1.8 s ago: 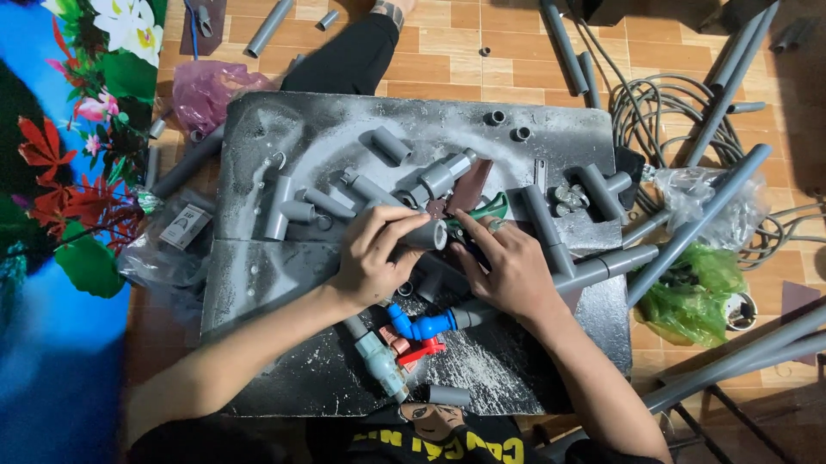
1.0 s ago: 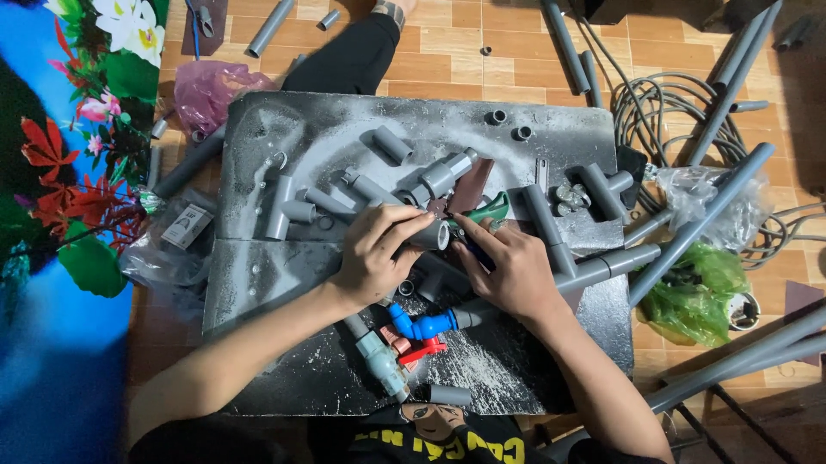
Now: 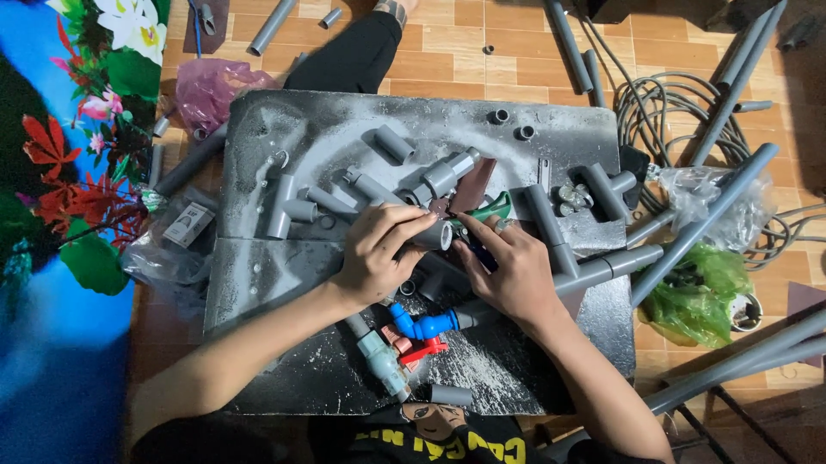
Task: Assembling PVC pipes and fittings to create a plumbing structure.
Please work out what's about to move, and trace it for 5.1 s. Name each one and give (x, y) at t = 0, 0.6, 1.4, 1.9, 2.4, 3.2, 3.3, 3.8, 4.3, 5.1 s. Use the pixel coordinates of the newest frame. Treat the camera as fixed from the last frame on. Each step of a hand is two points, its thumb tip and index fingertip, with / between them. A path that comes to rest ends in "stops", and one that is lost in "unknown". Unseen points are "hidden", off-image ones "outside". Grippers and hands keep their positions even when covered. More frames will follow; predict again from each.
left hand: (432, 230)/(437, 214) (439, 231)/(439, 214) (443, 235)/(439, 214) (441, 236)/(442, 218) (442, 237)/(443, 217) (441, 251)/(437, 222) (441, 251)/(438, 222) (436, 255)/(435, 225) (431, 253)/(435, 224) (434, 240)/(415, 213)

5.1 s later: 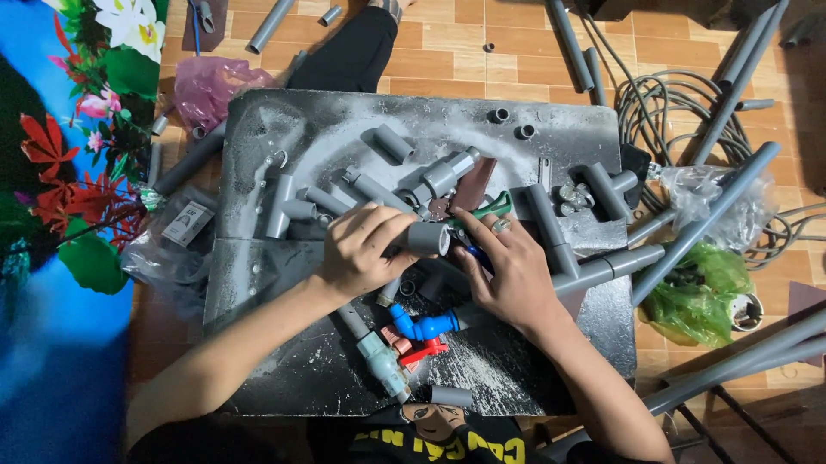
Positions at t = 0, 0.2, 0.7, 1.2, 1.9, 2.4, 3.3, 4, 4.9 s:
left hand: (434, 241)/(414, 214) (433, 242)/(415, 218) (437, 251)/(418, 224) (435, 260)/(415, 228) (432, 270)/(409, 229) (427, 262)/(410, 238) (436, 264)/(420, 229) (425, 264)/(406, 239) (418, 255)/(403, 259)
right hand: (458, 245)/(456, 209) (457, 247)/(454, 212) (458, 254)/(453, 219) (457, 254)/(450, 225) (456, 255)/(453, 227) (459, 254)/(455, 228) (457, 249)/(450, 218) (457, 256)/(450, 223) (454, 261)/(447, 227)

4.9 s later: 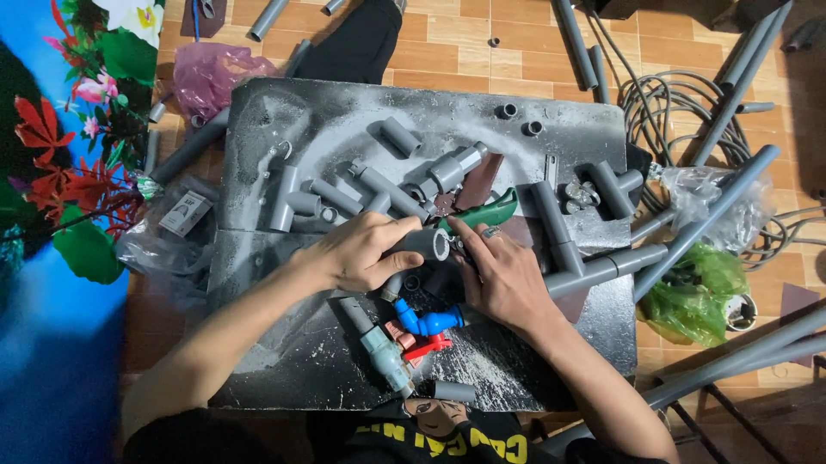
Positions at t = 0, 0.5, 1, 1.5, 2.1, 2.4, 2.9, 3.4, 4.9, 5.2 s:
left hand: (424, 250)/(408, 254) (419, 243)/(403, 260) (414, 237)/(395, 265) (426, 259)/(434, 231) (423, 263)/(426, 233) (431, 258)/(421, 223) (429, 260)/(416, 235) (419, 245)/(424, 245) (432, 263)/(422, 228) (432, 265)/(419, 232)

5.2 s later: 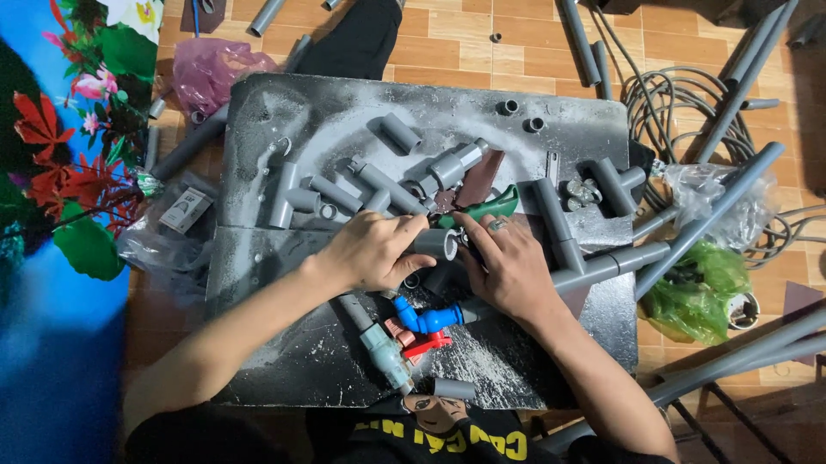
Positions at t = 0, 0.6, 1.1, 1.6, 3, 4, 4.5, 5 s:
grey PVC pipe with coupling: (429, 244) (427, 246) (422, 249) (417, 250) (422, 249) (424, 250) (422, 256) (424, 261)
left hand: (433, 263)/(420, 229) (429, 256)/(417, 251) (422, 246)/(400, 263) (415, 240)/(378, 273) (423, 264)/(430, 228) (425, 264)/(417, 241) (424, 263)/(422, 252) (427, 266)/(413, 264)

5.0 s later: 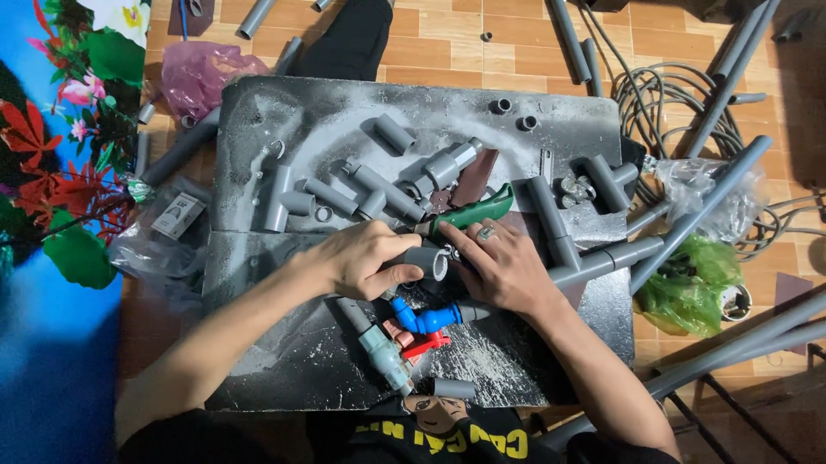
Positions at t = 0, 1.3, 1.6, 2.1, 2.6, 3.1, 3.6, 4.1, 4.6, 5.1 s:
grey PVC pipe with coupling: (419, 263) (418, 286) (418, 285) (427, 245) (425, 241) (426, 245) (422, 249) (424, 253) (423, 256) (423, 269)
blue-handled cutting pliers: (461, 260) (462, 280) (461, 278) (474, 248) (475, 250) (474, 253) (468, 255) (465, 254) (465, 255) (468, 263)
left hand: (422, 268)/(408, 266) (424, 281)/(385, 295) (425, 275)/(389, 305) (436, 260)/(434, 226) (432, 256)/(435, 220) (430, 256)/(437, 222) (436, 266)/(424, 236) (442, 270)/(423, 243) (454, 274)/(412, 260) (451, 289)/(409, 287)

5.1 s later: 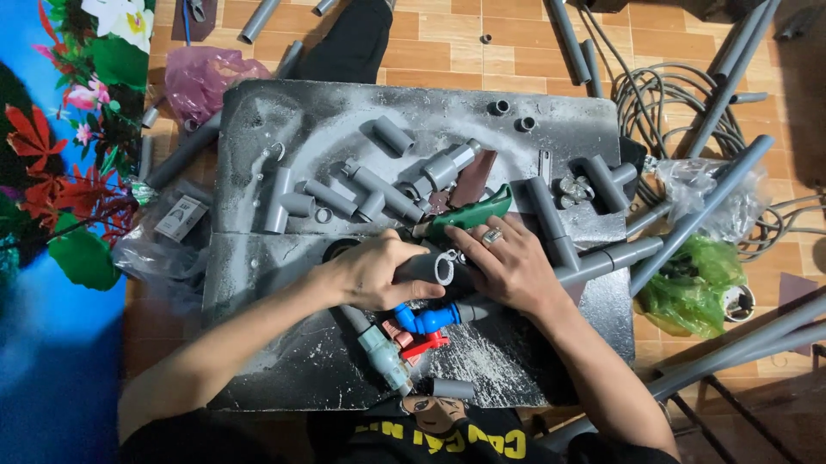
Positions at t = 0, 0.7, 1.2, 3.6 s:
grey PVC pipe with coupling: (423, 268) (399, 234) (380, 200) (376, 200)
blue-handled cutting pliers: (467, 262) (456, 249) (462, 235) (473, 238)
left hand: (449, 287)/(408, 286) (415, 249)/(393, 266) (400, 216)/(393, 190) (211, 296)/(236, 269)
right hand: (468, 253)/(448, 227) (462, 246)/(451, 219) (464, 237)/(462, 216) (630, 255)/(616, 254)

